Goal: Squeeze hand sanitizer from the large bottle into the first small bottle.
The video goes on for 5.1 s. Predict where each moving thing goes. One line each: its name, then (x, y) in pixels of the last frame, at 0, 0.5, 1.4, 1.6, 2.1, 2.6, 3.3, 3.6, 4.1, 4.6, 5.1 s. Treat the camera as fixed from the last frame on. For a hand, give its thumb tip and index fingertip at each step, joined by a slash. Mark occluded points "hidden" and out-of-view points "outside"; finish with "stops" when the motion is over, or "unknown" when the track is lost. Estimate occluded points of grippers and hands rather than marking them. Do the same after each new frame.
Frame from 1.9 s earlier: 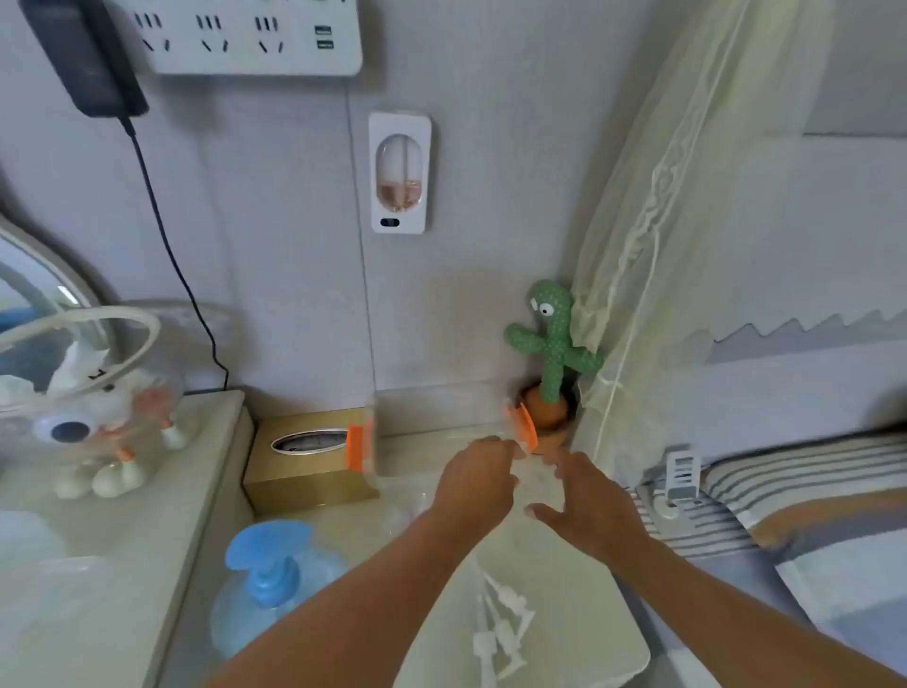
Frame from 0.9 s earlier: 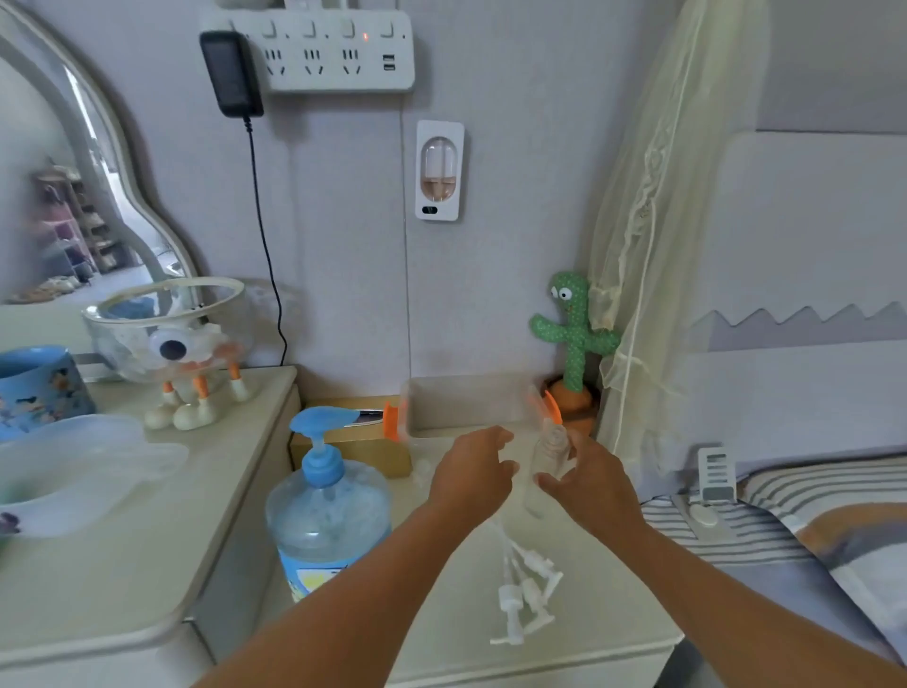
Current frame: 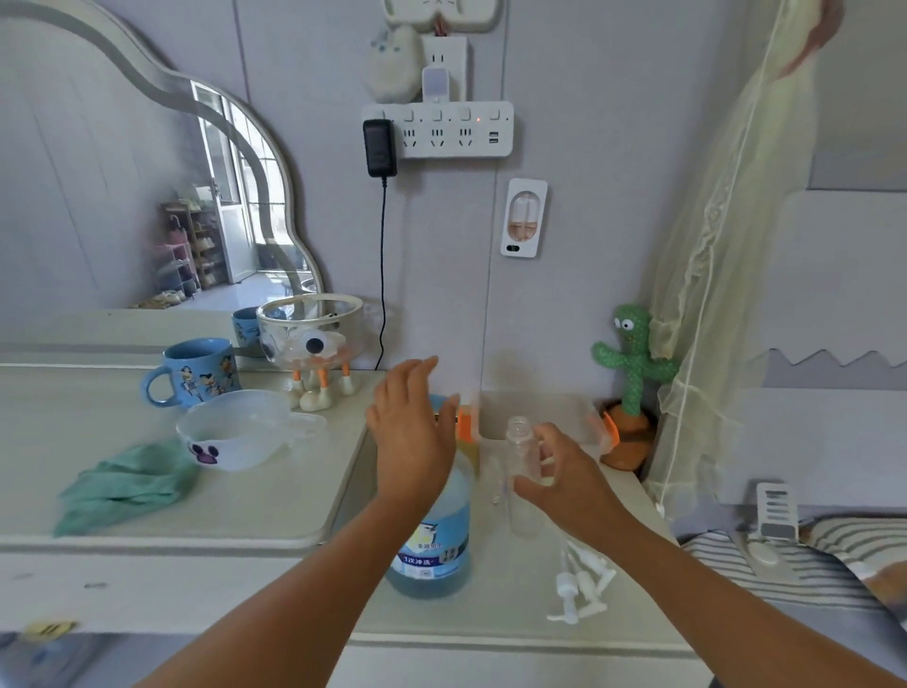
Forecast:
small clear plastic bottle: (523, 472) (485, 451) (488, 440) (486, 440) (487, 442) (488, 440) (496, 440) stops
left hand: (449, 395)/(435, 363) (427, 392)/(427, 394) (428, 396)/(434, 402) (427, 396)/(435, 400) (451, 353)/(424, 362) (457, 364)/(426, 376) (470, 371)/(437, 352) (465, 379)/(440, 359) (457, 379)/(440, 361) (458, 377)/(447, 369) (459, 382)/(447, 368)
right hand: (509, 480)/(523, 449) (467, 457)/(472, 418) (475, 442)/(475, 406) (476, 444)/(472, 407) (476, 475)/(480, 420) (480, 465)/(483, 417) (497, 466)/(490, 420) stops

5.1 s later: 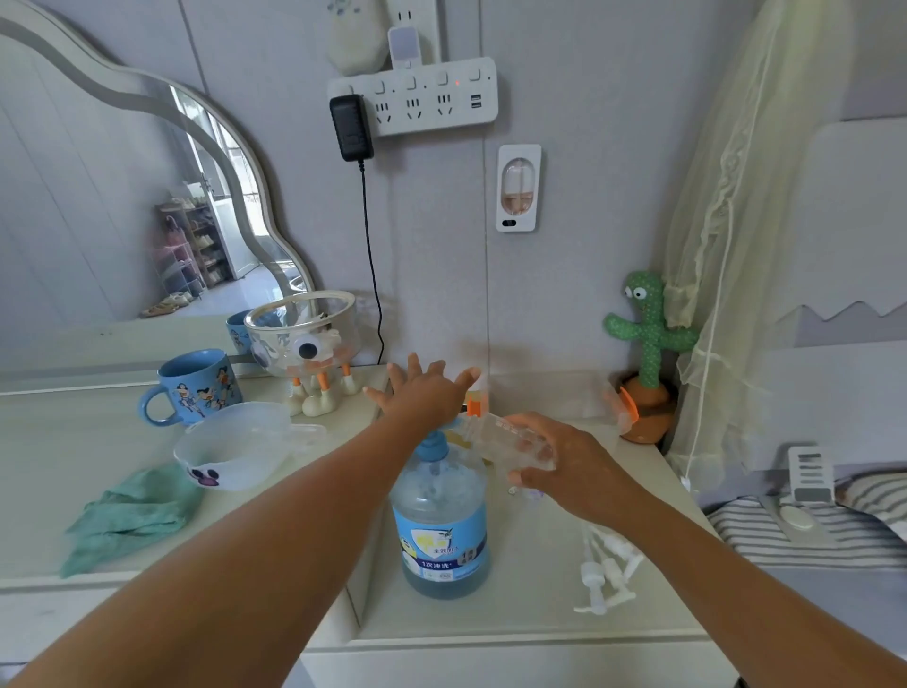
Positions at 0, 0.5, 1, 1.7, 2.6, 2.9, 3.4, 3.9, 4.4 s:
left hand: (463, 377)/(449, 361) (462, 382)/(447, 373) (471, 365)/(440, 379) (458, 372)/(446, 357) (471, 369)/(451, 364) (470, 366)/(444, 361) (474, 380)/(461, 375) (469, 366)/(451, 356) (482, 366)/(452, 350)

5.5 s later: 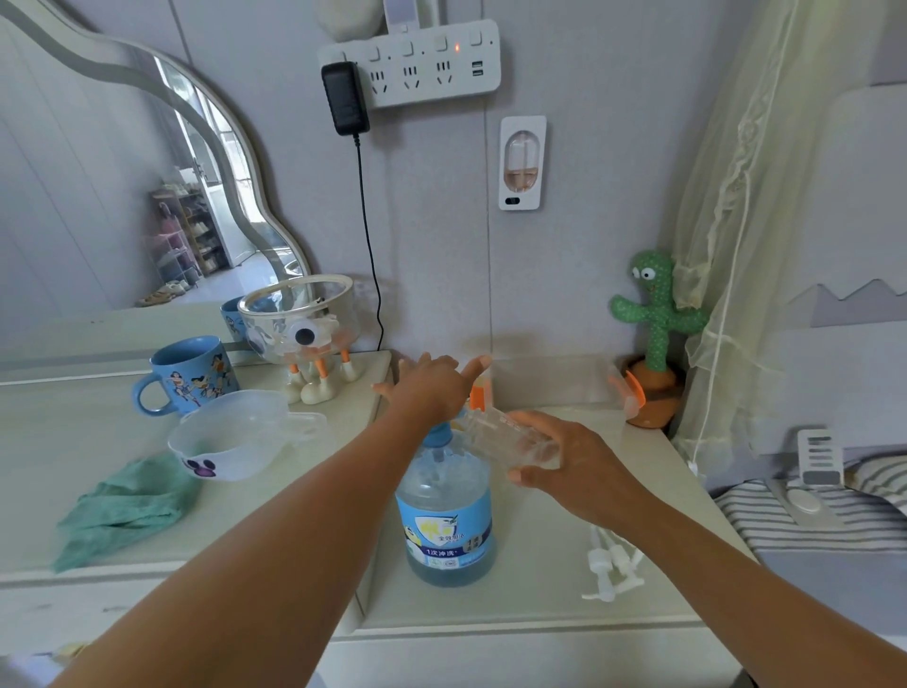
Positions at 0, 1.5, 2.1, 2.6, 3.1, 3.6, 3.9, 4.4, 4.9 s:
left hand: (481, 359)/(455, 366) (475, 357)/(451, 375) (475, 348)/(438, 386) (473, 351)/(444, 350) (475, 364)/(452, 368) (473, 352)/(446, 372) (479, 353)/(448, 385) (476, 345)/(440, 388) (477, 349)/(441, 378)
right hand: (508, 470)/(498, 412) (505, 469)/(499, 411) (501, 467)/(498, 407) (505, 463)/(500, 402) (509, 470)/(500, 405) (504, 466)/(512, 419) (502, 475)/(515, 431) (502, 468)/(512, 422) (502, 468)/(510, 423)

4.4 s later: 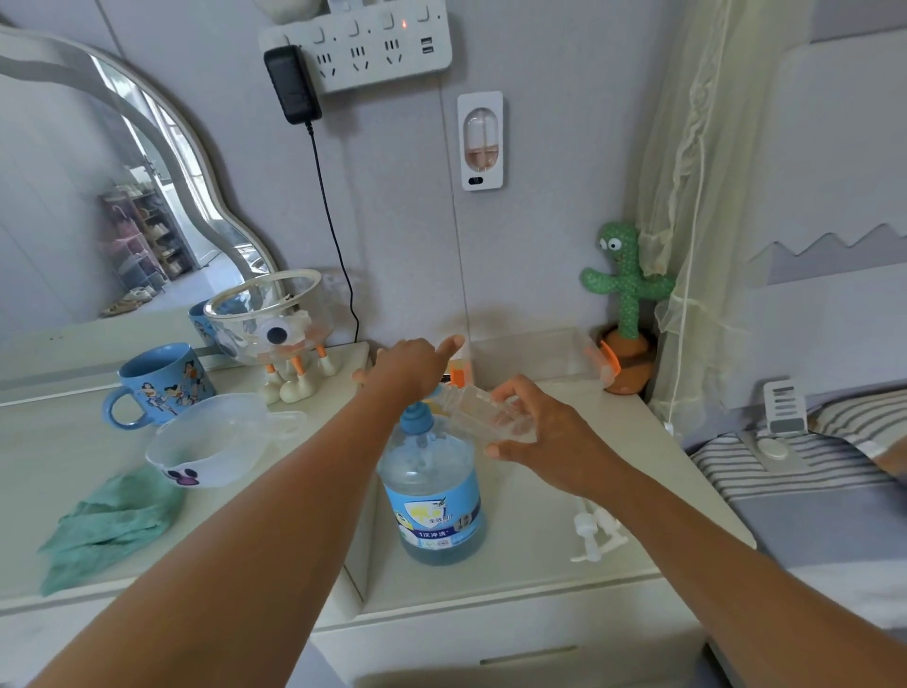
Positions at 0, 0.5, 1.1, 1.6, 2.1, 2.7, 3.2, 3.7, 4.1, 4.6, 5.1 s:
left hand: (451, 329)/(419, 375) (452, 333)/(419, 365) (460, 343)/(432, 334) (457, 337)/(429, 333) (452, 330)/(428, 331) (457, 337)/(430, 335) (454, 341)/(432, 345) (451, 329)/(424, 355) (457, 339)/(428, 376) (455, 333)/(423, 350) (458, 340)/(427, 370)

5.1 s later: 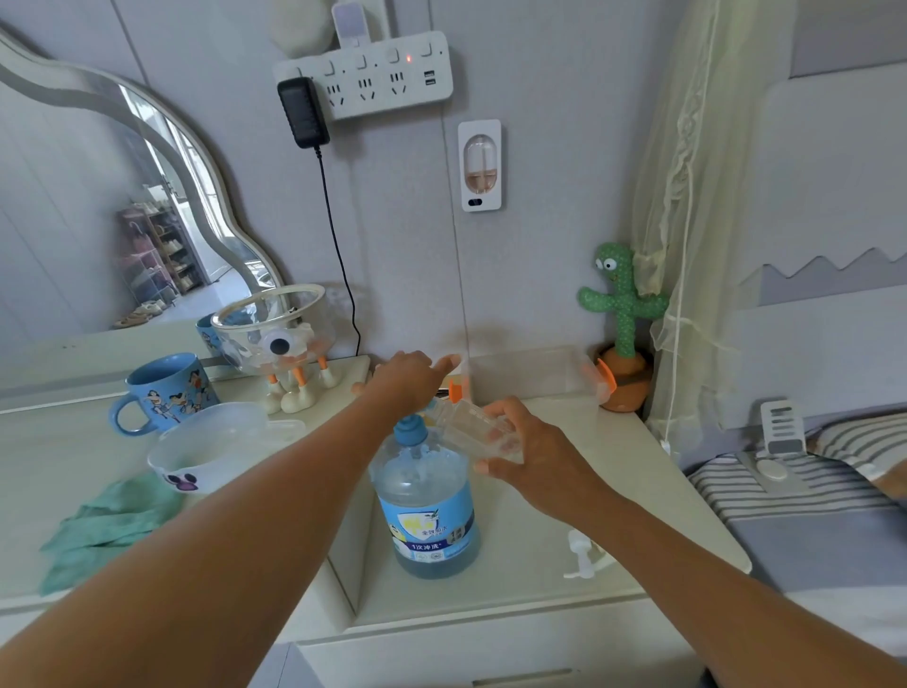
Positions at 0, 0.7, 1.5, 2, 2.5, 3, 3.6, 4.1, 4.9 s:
left hand: (454, 354)/(424, 382) (457, 355)/(421, 391) (458, 357)/(416, 386) (457, 364)/(426, 389) (459, 353)/(419, 389) (460, 357)/(422, 394) (458, 356)/(421, 394) (456, 352)/(420, 385) (447, 359)/(434, 365)

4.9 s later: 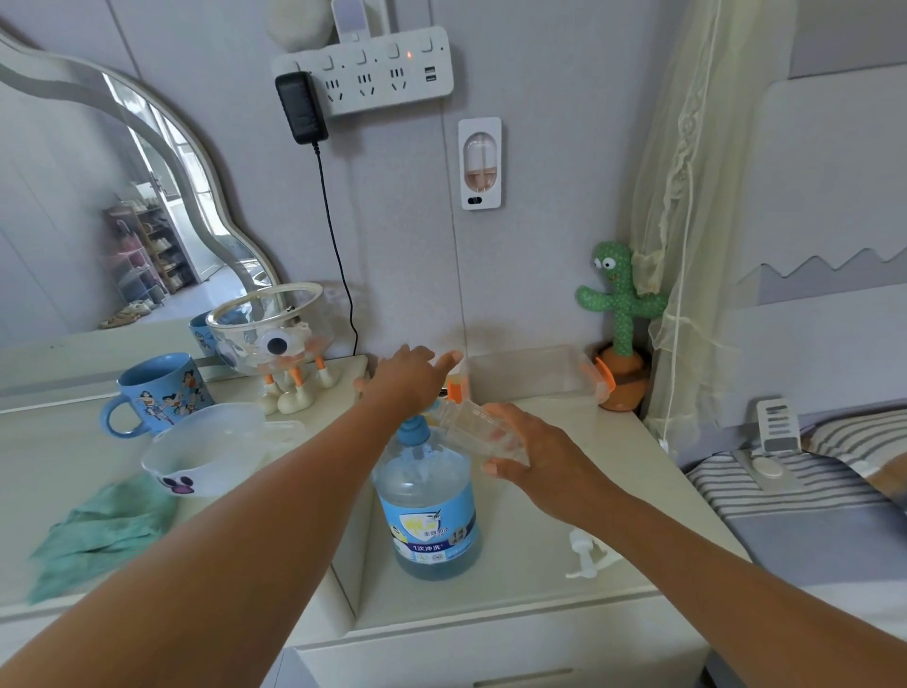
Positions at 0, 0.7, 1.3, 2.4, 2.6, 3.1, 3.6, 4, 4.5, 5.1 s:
left hand: (449, 358)/(435, 365) (453, 348)/(433, 337) (460, 354)/(433, 349) (458, 350)/(427, 336) (460, 348)/(428, 336) (459, 351)/(425, 340) (459, 348)/(429, 344) (459, 349)/(424, 339) (457, 354)/(433, 348) (461, 352)/(436, 345)

